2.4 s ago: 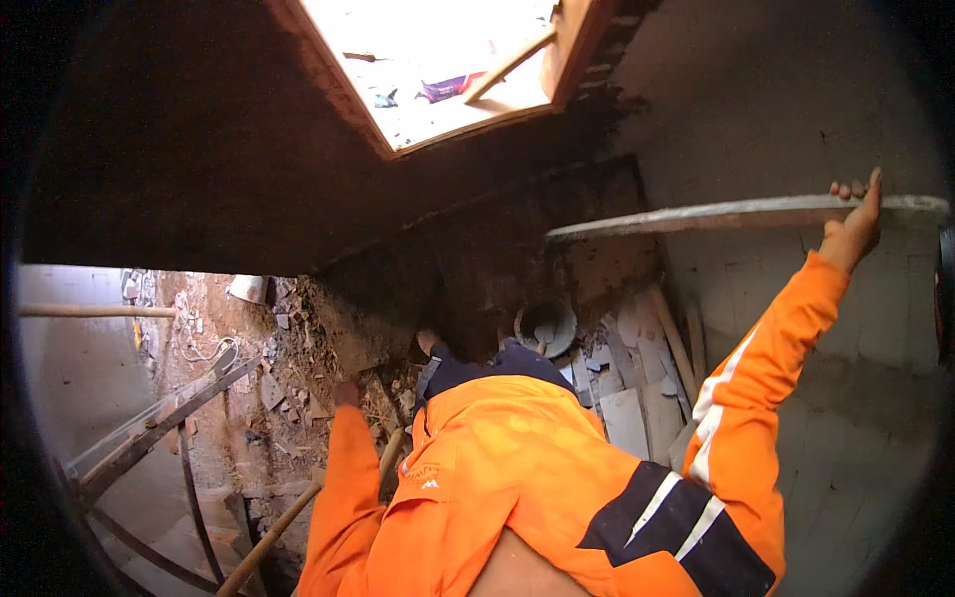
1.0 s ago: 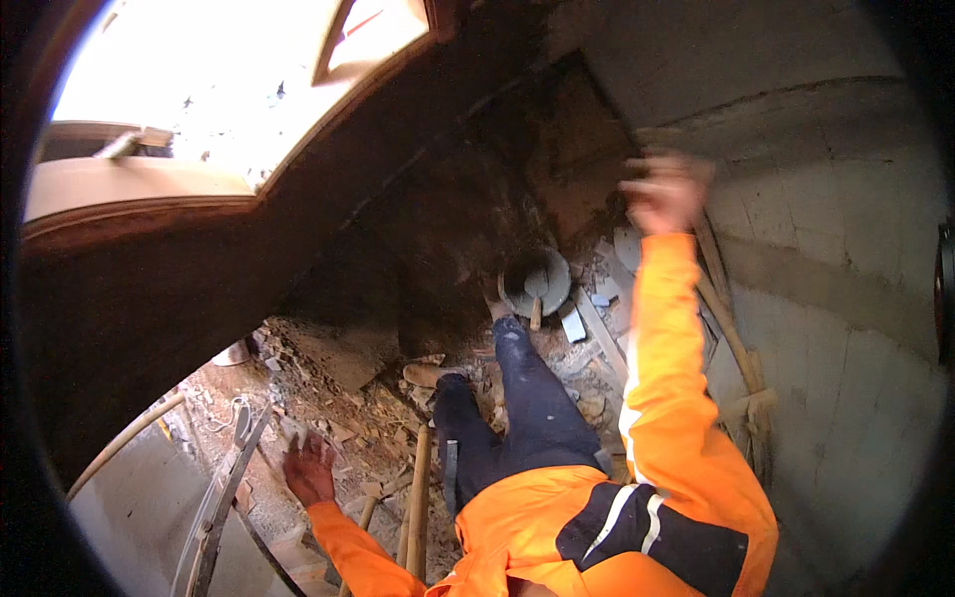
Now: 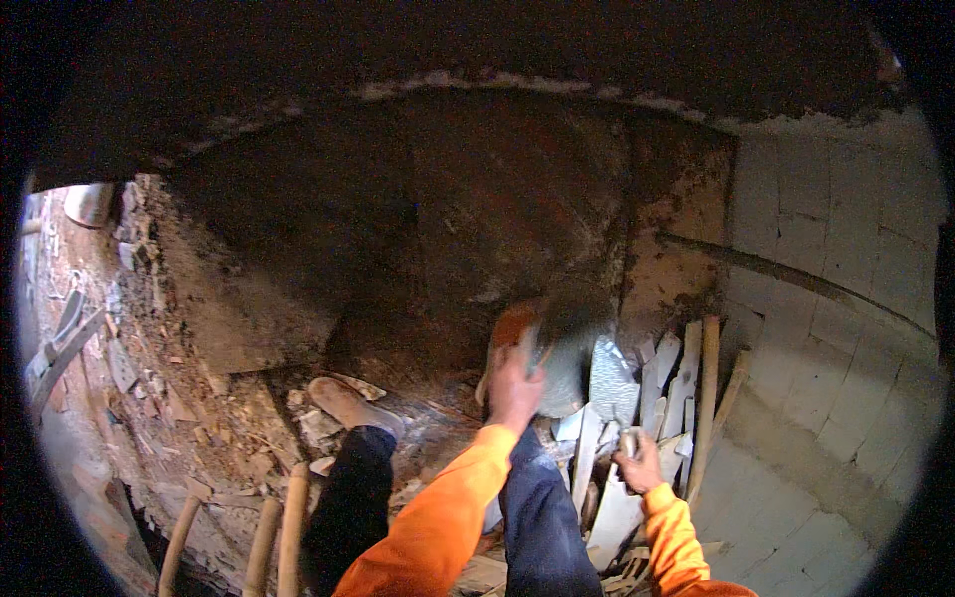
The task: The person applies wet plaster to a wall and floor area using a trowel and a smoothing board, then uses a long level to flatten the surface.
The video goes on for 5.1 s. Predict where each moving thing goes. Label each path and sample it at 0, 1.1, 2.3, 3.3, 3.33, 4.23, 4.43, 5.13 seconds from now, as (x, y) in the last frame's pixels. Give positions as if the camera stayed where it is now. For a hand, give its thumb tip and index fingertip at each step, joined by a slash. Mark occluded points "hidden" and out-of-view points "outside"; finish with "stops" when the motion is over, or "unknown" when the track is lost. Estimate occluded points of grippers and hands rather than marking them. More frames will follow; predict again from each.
plaster-coated orange bucket: (546, 352) (170, 346) (183, 411) (199, 412) (196, 412) (190, 384) (191, 368) (202, 376)
wooden-handled trowel: (616, 394) (403, 215) (299, 234) (252, 219) (256, 215) (326, 135) (303, 148) (229, 232)
left hand: (536, 367)/(524, 345) (147, 384)/(148, 377) (168, 436)/(166, 429) (189, 448)/(190, 445) (186, 445)/(188, 442) (170, 383)/(173, 382) (169, 351)/(171, 349) (183, 397)/(185, 387)
right hand: (618, 453)/(626, 432) (406, 269)/(419, 254) (334, 283)/(336, 256) (257, 207)/(262, 214) (261, 207)/(266, 214) (365, 150)/(353, 128) (338, 146)/(321, 119) (248, 234)/(253, 238)

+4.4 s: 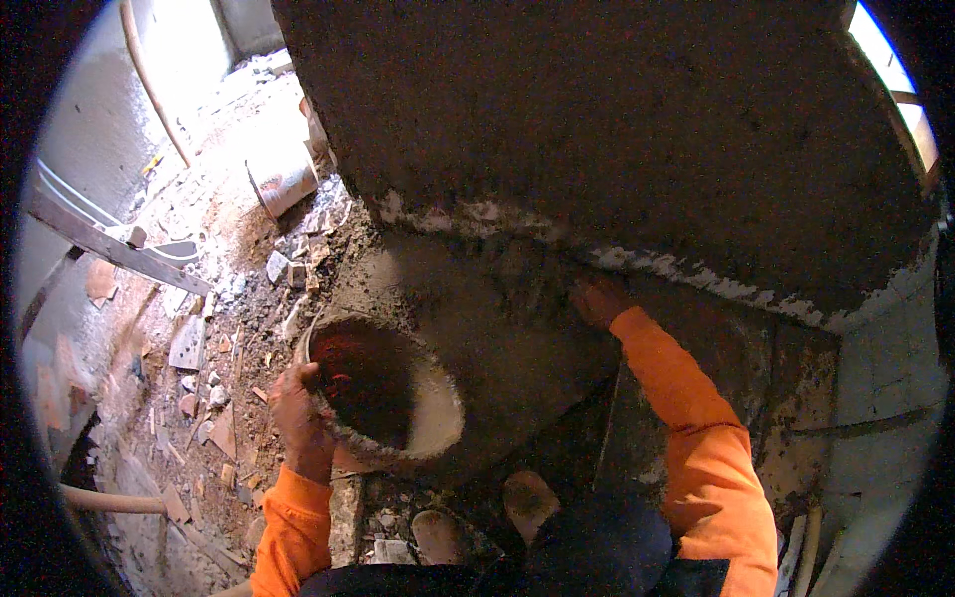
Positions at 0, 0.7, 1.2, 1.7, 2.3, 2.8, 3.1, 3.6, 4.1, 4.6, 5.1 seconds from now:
plaster-coated orange bucket: (382, 388) (355, 415) (357, 420) (371, 406) (343, 446) (345, 437) (364, 408) (408, 390) (385, 410) (385, 416) (384, 418)
wooden-handled trowel: (540, 281) (432, 316) (490, 416) (568, 287) (408, 364) (586, 354) (595, 323) (581, 281) (594, 380) (587, 314) (574, 329)
left hand: (307, 367)/(312, 367) (280, 423)/(287, 416) (283, 426)/(286, 428) (297, 407)/(298, 410) (298, 479)/(292, 477) (279, 468)/(277, 472) (290, 433)/(284, 432) (329, 405)/(320, 402) (315, 438)/(314, 439) (317, 446)/(317, 449) (304, 450)/(300, 449)
right hand: (571, 293)/(563, 262) (452, 329)/(448, 338) (542, 405)/(536, 391) (598, 297)/(600, 276) (435, 361)/(433, 368) (592, 363)/(590, 362) (616, 354)/(615, 334) (621, 304)/(619, 273) (588, 406)/(584, 406) (574, 344)/(589, 333) (582, 397)/(584, 375)

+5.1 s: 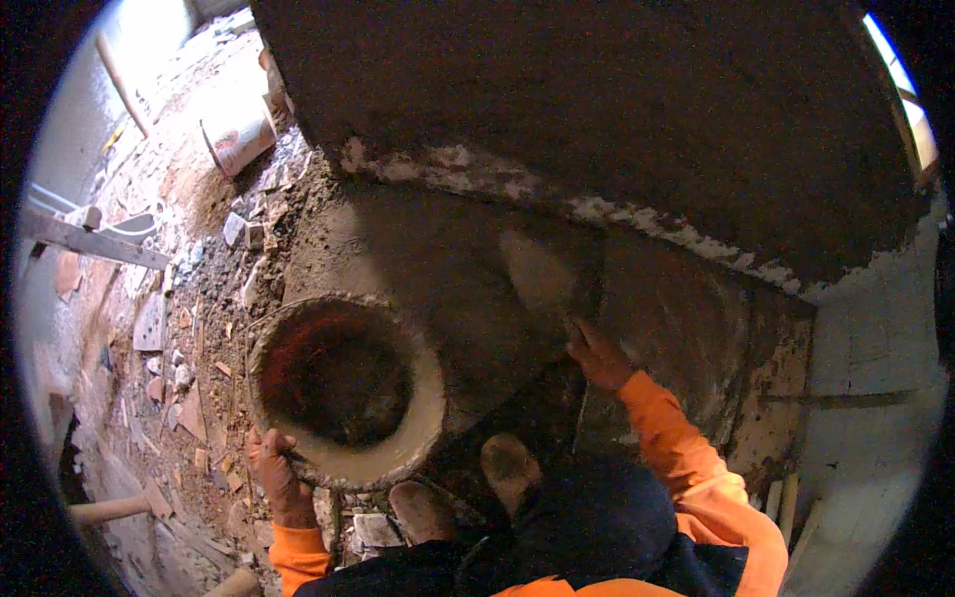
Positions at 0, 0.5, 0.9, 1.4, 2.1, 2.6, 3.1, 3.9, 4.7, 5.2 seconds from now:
plaster-coated orange bucket: (346, 390) (319, 414) (315, 407) (311, 424) (308, 424) (354, 376) (337, 362) (309, 387) (351, 531) outside
wooden-handled trowel: (545, 284) (507, 229) (470, 262) (517, 338) (498, 323) (408, 331) (361, 409) (363, 398) (415, 462) outside
left hand: (266, 434)/(262, 432) (257, 463)/(246, 460) (259, 448)/(252, 449) (255, 473)/(252, 480) (248, 463)/(243, 460) (313, 420)/(311, 410) (293, 390)/(274, 374) (282, 411)/(273, 396) outside outside
right hand: (555, 355)/(556, 332) (535, 245)/(537, 232) (511, 291)/(519, 262) (502, 403)/(517, 376) (483, 390)/(494, 359) (443, 370)/(442, 352) (411, 461)/(407, 446) (402, 434)/(408, 417) (469, 473)/(431, 421) outside

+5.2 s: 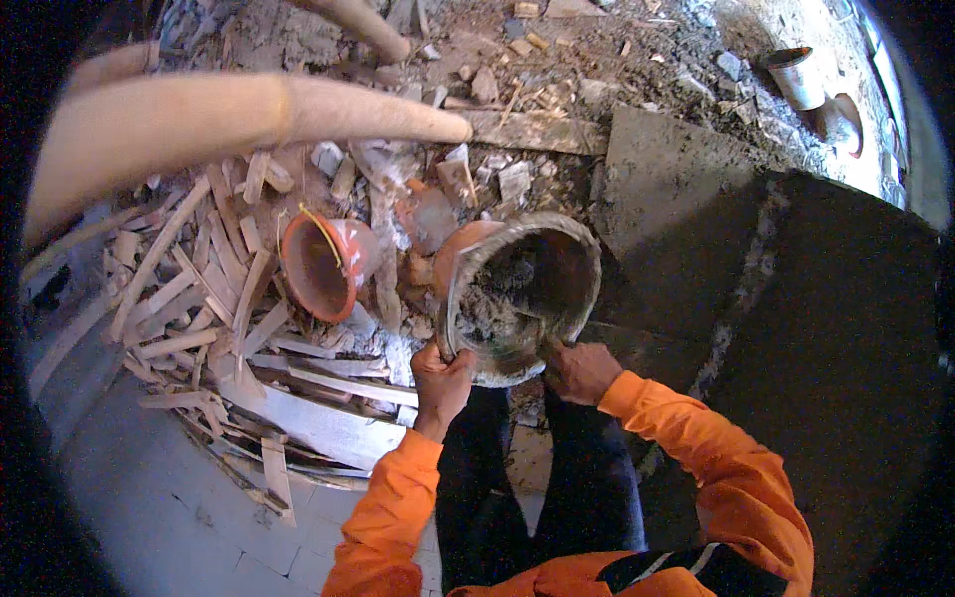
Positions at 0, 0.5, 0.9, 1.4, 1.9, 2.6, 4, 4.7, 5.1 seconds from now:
plaster-coated orange bucket: (516, 297) (404, 365) (357, 376) (340, 382) (344, 363) (622, 339) (548, 489) (519, 556) (549, 525)
wooden-handled trowel: (515, 328) (427, 382) (374, 369) (357, 348) (353, 340) (612, 386) (585, 502) (504, 568) (573, 562)
left hand: (463, 352)/(458, 360) (392, 414)/(390, 418) (370, 419)/(366, 421) (358, 420)/(356, 423) (347, 400)/(346, 404) (546, 383)/(538, 391) (426, 492)/(418, 495) (404, 553)/(393, 538) (411, 520)/(427, 493)
right hand: (553, 372)/(550, 348) (457, 390)/(462, 381) (337, 255)/(342, 245) (353, 385)/(343, 375) (375, 328)/(367, 314) (666, 385)/(671, 357) (618, 509)/(644, 502) (520, 592)/(538, 581) (569, 583)/(586, 576)

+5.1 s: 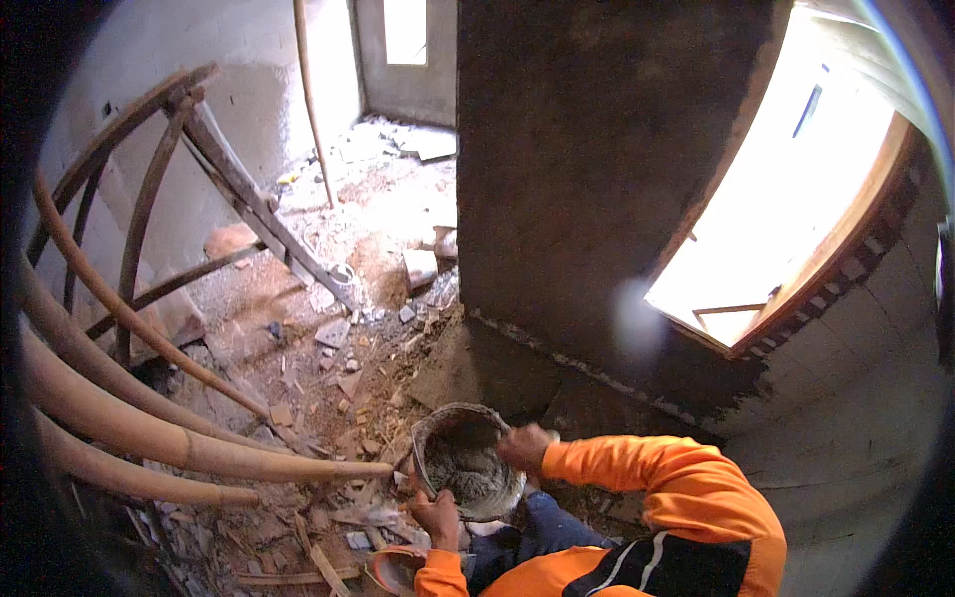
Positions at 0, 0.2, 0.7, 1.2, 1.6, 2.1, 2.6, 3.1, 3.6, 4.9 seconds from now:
plaster-coated orange bucket: (467, 460) (456, 460) (454, 459) (475, 467) (490, 449) (541, 438) (540, 433) (550, 441) (536, 449) (542, 432)
wooden-handled trowel: (477, 452) (465, 472) (458, 469) (496, 475) (504, 454) (566, 396) (621, 283) (550, 473) (568, 429) (544, 428)
left hand: (440, 500)/(431, 488) (434, 498)/(421, 486) (431, 496)/(418, 502) (455, 491)/(450, 488) (468, 486)/(464, 496) (523, 479)/(518, 490) (516, 476)/(499, 469) (523, 471)/(519, 482) (505, 487)/(497, 497) (521, 469)/(517, 475)
right hand: (514, 459)/(515, 452) (506, 478)/(509, 472) (509, 483)/(508, 476) (532, 473)/(525, 466) (554, 459)/(558, 444) (645, 364)/(636, 360) (677, 297)/(664, 288) (586, 475)/(579, 453) (633, 421)/(618, 406) (602, 430)/(584, 408)

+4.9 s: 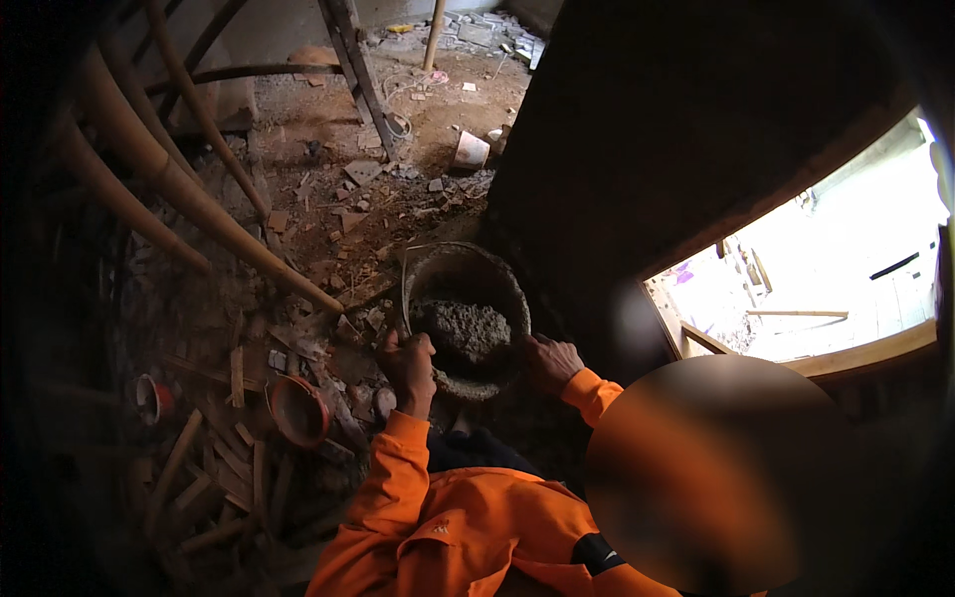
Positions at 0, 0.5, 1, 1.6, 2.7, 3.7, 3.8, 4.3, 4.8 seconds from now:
plaster-coated orange bucket: (464, 319) (373, 316) (398, 281) (522, 336) (504, 338) (460, 322) (454, 318) (480, 332) (499, 281)
wooden-handled trowel: (477, 330) (401, 250) (476, 257) (518, 354) (516, 357) (480, 287) (545, 180) (564, 324) (505, 261)
left hand: (423, 341)/(416, 343) (341, 342)/(332, 333) (372, 287)/(369, 277) (475, 351)/(467, 355) (466, 353)/(461, 331) (412, 365)/(402, 351) (402, 360)/(394, 347) (437, 356)/(423, 336) (446, 287)/(447, 284)
right hand: (528, 368)/(526, 336) (471, 254)/(456, 241) (533, 271)/(521, 252) (561, 390)/(572, 375) (552, 367)/(549, 348) (592, 313)/(568, 276) (662, 234)/(631, 199) (619, 354)/(605, 338) (538, 333)/(539, 299)

